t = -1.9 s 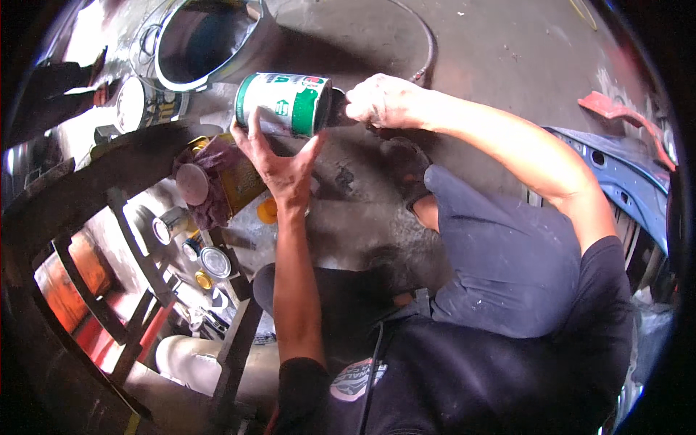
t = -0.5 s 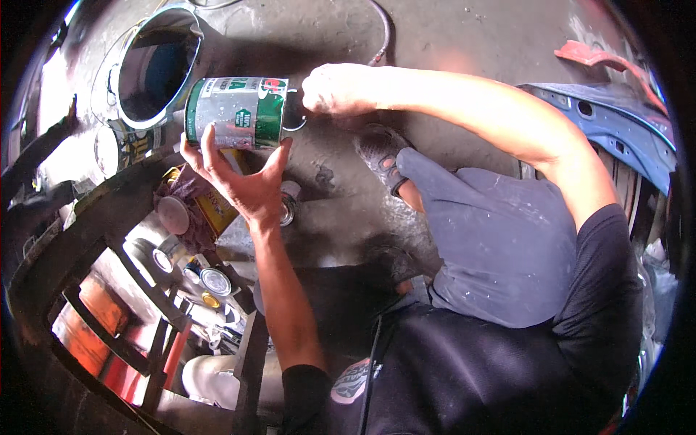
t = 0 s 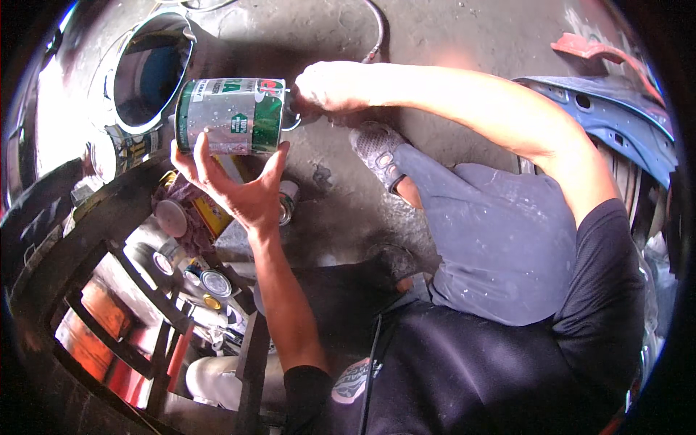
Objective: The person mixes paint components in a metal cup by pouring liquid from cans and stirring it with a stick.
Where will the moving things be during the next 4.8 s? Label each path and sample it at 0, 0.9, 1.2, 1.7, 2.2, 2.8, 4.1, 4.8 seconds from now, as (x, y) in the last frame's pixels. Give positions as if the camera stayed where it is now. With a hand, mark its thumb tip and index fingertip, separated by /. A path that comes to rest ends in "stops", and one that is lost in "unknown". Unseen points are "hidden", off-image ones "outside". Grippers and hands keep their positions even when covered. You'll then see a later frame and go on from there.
green and white paint can: (231, 115) (235, 114) (235, 115) (235, 116) (235, 117) (233, 120) (245, 130) (246, 135)
right hand: (306, 104)/(307, 102) (303, 102)/(307, 99) (309, 105)/(314, 103) (309, 108)/(312, 105) (310, 110)/(312, 107) (318, 113)/(320, 109) (318, 111)/(316, 110) (320, 105)/(319, 100)

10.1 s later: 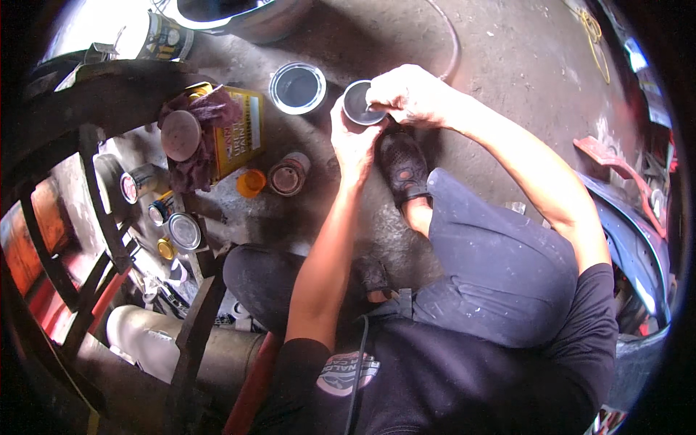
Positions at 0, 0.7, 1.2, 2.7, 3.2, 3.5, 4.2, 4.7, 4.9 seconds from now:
perforated metal stirring stick: (370, 107) (370, 101) (365, 105) (364, 96) (371, 95) (371, 98) (365, 92) (371, 103) (365, 99)

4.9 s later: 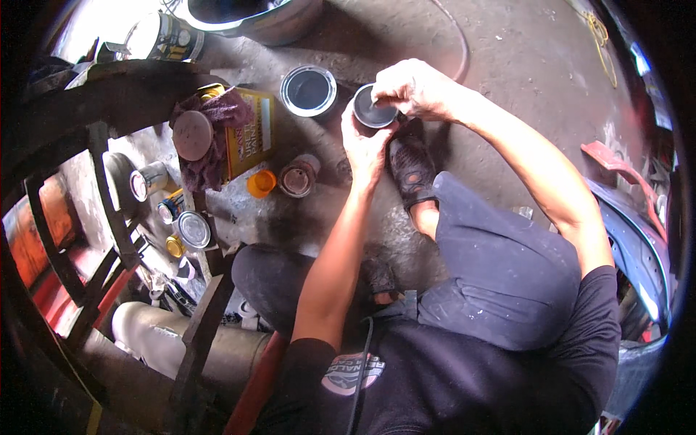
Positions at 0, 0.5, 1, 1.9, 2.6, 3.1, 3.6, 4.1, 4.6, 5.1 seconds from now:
round metal can lid: (194, 228) (194, 228) (194, 228) (194, 228) (194, 228) (192, 229) (196, 225) (188, 234) (308, 104) (308, 88)

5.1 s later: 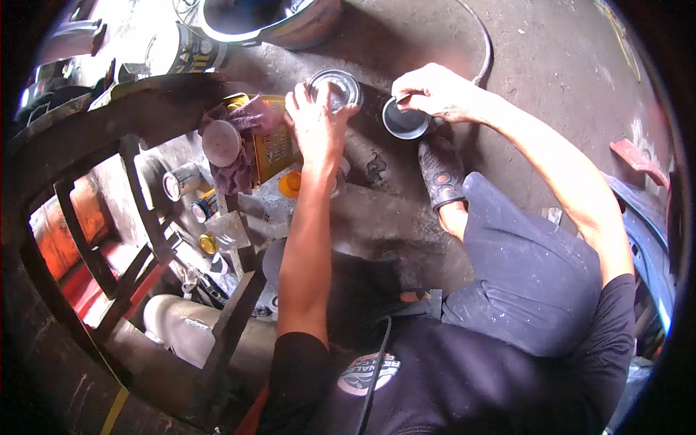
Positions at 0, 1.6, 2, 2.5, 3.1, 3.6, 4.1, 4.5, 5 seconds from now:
round metal can lid: (334, 92) (344, 97) (335, 96) (323, 95) (310, 84) stops
perforated metal stirring stick: (401, 102) (404, 111) (405, 111) (407, 112) (409, 113) (408, 112) (415, 106) (411, 100) (406, 113)
left hand: (352, 109)/(325, 84) (363, 44)/(357, 31) (355, 63)/(353, 49) (365, 59)/(355, 37) (366, 132)/(361, 123) (365, 126)/(346, 106) (429, 137)/(393, 100) (427, 124)/(398, 97) (430, 124)/(400, 95)
right hand: (406, 105)/(410, 99) (409, 119)/(412, 112) (420, 125)/(419, 124) (420, 118)/(416, 116) (419, 118)/(415, 112) (419, 114)/(414, 109) (427, 113)/(420, 107) (423, 108)/(417, 102) (418, 112)/(417, 104)

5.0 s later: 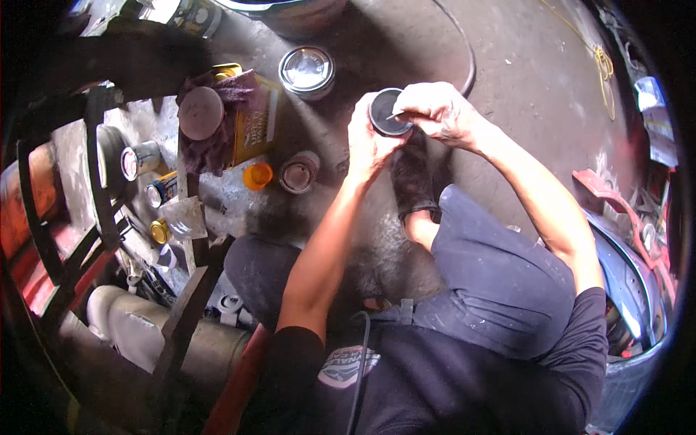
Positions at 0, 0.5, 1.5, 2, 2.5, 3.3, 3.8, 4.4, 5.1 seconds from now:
metal spray gun cup: (391, 112) (371, 114) (341, 105) (337, 102) (338, 103) (338, 107) (338, 104) stops
perforated metal stirring stick: (394, 115) (379, 102) (348, 99) (349, 101) (346, 95) (341, 109) (341, 102) (343, 92) (346, 90)
left hand: (412, 131)/(388, 99) (394, 135)/(366, 96) (366, 122)/(337, 92) (360, 119)/(335, 93) (364, 119)/(333, 94) (368, 121)/(337, 93) (367, 118)/(339, 91) (359, 122)/(339, 92) (339, 181)/(336, 168)
right hand: (406, 116)/(406, 109) (389, 112)/(385, 100) (367, 105)/(352, 96) (366, 106)/(353, 98) (360, 96)/(357, 88) (353, 114)/(345, 105) (356, 109)/(349, 100) (363, 94)/(353, 86) (365, 79)/(362, 74)

